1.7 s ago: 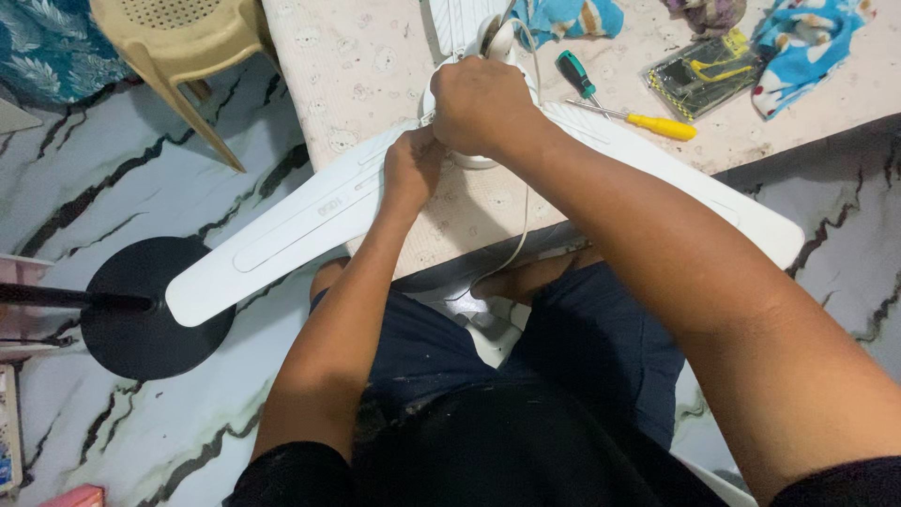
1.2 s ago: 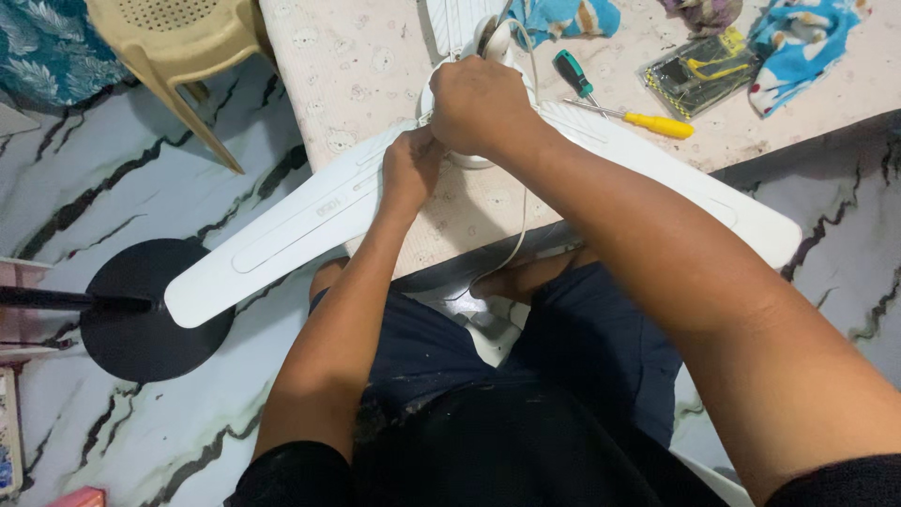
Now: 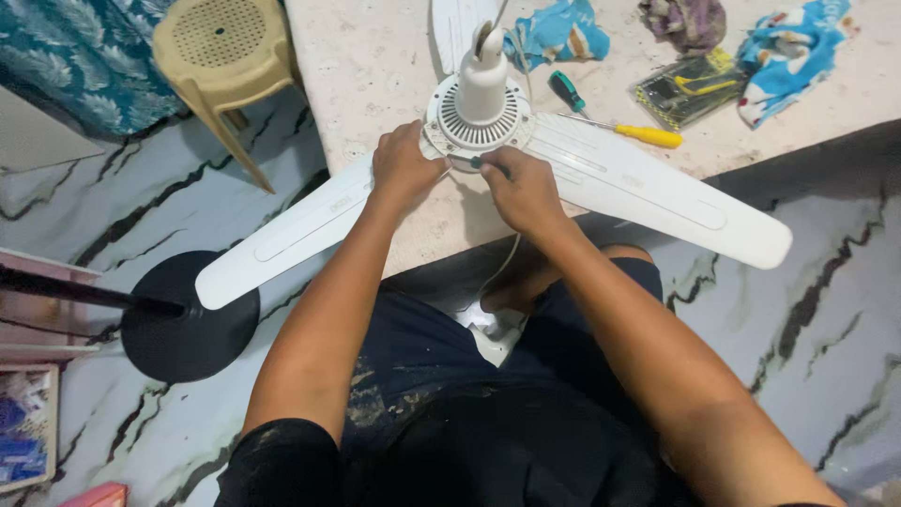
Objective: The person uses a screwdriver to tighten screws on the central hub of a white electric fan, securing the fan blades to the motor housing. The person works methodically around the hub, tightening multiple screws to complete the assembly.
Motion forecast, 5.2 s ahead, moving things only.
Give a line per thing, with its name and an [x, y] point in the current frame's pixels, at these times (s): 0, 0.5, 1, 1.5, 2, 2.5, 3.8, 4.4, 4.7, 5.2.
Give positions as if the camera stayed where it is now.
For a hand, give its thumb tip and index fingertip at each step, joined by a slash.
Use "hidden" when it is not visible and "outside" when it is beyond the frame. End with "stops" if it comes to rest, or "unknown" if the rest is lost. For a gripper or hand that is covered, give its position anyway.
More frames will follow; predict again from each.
white three-blade electric fan: [477, 115] [469, 121] [469, 125] [471, 122] [474, 122] [474, 126] [463, 138] stops
small dark teal-handled screwdriver: [473, 162] [480, 172] [492, 171] [512, 167] [511, 169] [527, 165] [499, 147] hidden hidden hidden
left hand: [447, 167]/[418, 125] [447, 172]/[414, 129] [463, 184]/[426, 147] [478, 189]/[422, 123] [485, 201]/[432, 129] [490, 109]/[443, 63] [491, 125]/[459, 77] [470, 168]/[449, 140] [484, 172]/[482, 163] [487, 172]/[481, 173]
right hand: [485, 169]/[486, 161] [493, 183]/[490, 171] [504, 181]/[501, 170] [525, 176]/[523, 167] [524, 179]/[522, 169] [537, 171]/[540, 163] [505, 151]/[505, 150] [479, 152]/[480, 132] [473, 131]/[485, 121] [488, 149]/[493, 134]

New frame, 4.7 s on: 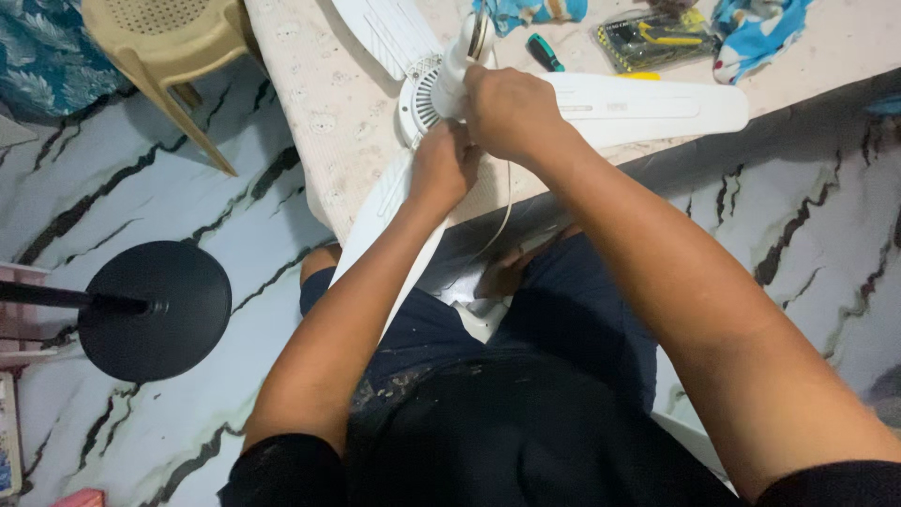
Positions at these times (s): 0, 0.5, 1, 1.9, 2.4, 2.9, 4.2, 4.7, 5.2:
left hand: [478, 148]/[476, 137] [482, 147]/[475, 149] [485, 147]/[483, 141] [477, 149]/[478, 145] [479, 151]/[486, 142] [488, 157]/[491, 148] [485, 152]/[488, 144] [461, 118]/[432, 74] [466, 105]/[449, 42]
right hand: [468, 104]/[479, 92] [484, 123]/[489, 107] [485, 112]/[492, 94] [481, 130]/[493, 114] [486, 139]/[508, 120] [506, 140]/[514, 126] [504, 137]/[509, 131] [510, 120]/[516, 113] [522, 135]/[524, 126]

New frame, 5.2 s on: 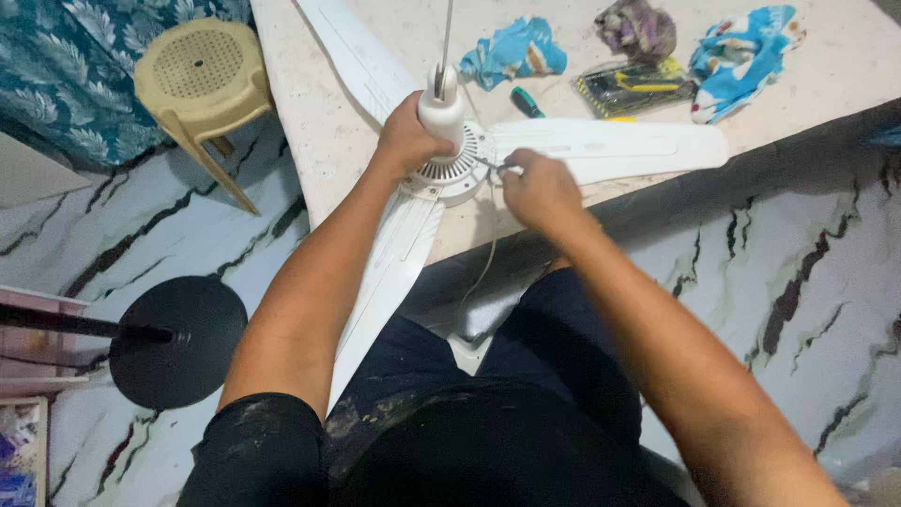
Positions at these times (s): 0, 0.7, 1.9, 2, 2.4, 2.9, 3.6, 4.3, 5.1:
white three-blade electric fan: [445, 151] [418, 77] [410, 110] [419, 118] [437, 121] [449, 129] [453, 138] [444, 135] [441, 135]
small dark teal-handled screwdriver: [500, 168] [480, 136] [475, 136] [484, 145] [491, 163] [483, 145] [487, 168] [477, 159] [440, 150]
left hand: [457, 150]/[441, 98] [436, 45]/[393, 11] [439, 67]/[365, 53] [448, 83]/[384, 53] [451, 115]/[433, 67] [474, 102]/[426, 68] [421, 188]/[407, 159] [435, 194]/[402, 165] [432, 183]/[411, 167]
right hand: [505, 173]/[508, 166] [486, 138]/[486, 127] [484, 143]/[482, 134] [490, 149]/[487, 139] [500, 170]/[498, 156] [494, 150]/[491, 137] [497, 170]/[496, 164] [487, 157]/[488, 147] [443, 144]/[448, 140]

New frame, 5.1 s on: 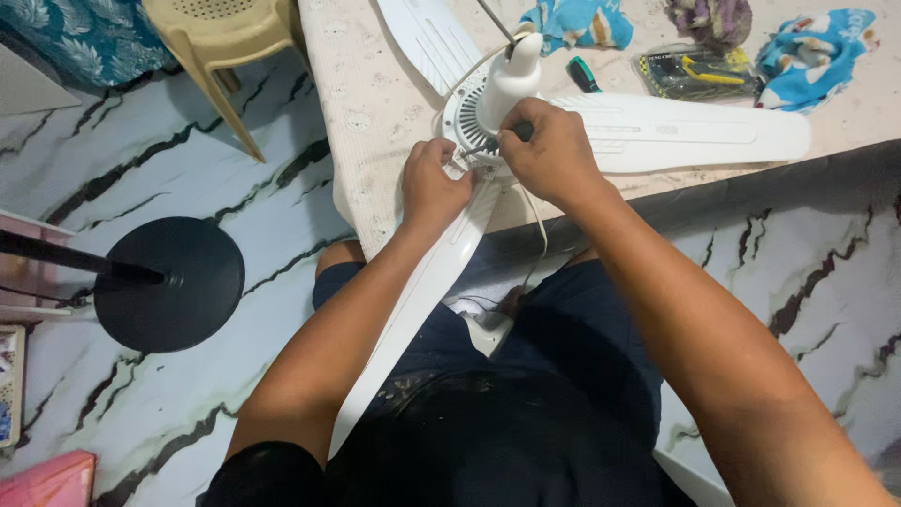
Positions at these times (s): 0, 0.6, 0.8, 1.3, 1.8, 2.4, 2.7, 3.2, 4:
small dark teal-handled screwdriver: [500, 139] [498, 138] [495, 140] [456, 140] hidden hidden hidden hidden hidden
left hand: [474, 171]/[454, 149] [476, 173]/[453, 151] [476, 172]/[452, 151] [466, 163]/[459, 147] [447, 161]/[464, 147] [452, 149]/[462, 136] stops
right hand: [505, 135]/[509, 129] [502, 132]/[506, 129] [503, 139]/[506, 132] [453, 112]/[475, 114] [455, 128]/[464, 109] [461, 115]/[464, 90] [459, 121]/[464, 88] [456, 96]/[470, 84] [460, 123]/[465, 87]

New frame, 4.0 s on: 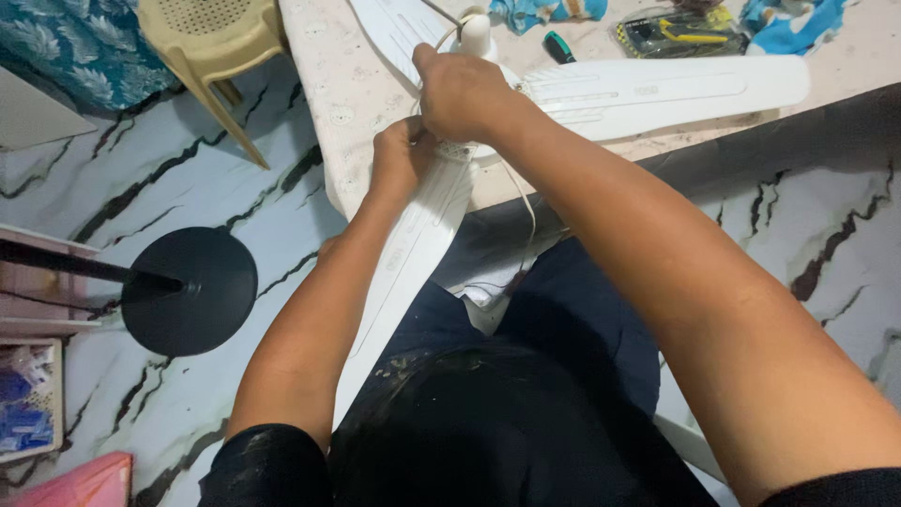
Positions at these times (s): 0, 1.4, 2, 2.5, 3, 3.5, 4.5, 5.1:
small dark teal-handled screwdriver: hidden [442, 121] [475, 109] [484, 120] [478, 123] [482, 121] [469, 126] hidden
right hand: [433, 111]/[435, 75] [450, 95]/[451, 80] [480, 92]/[492, 74] [491, 97]/[503, 84] [484, 99]/[493, 84] [494, 94]/[508, 82] [470, 90]/[485, 84] [472, 107]/[477, 99]

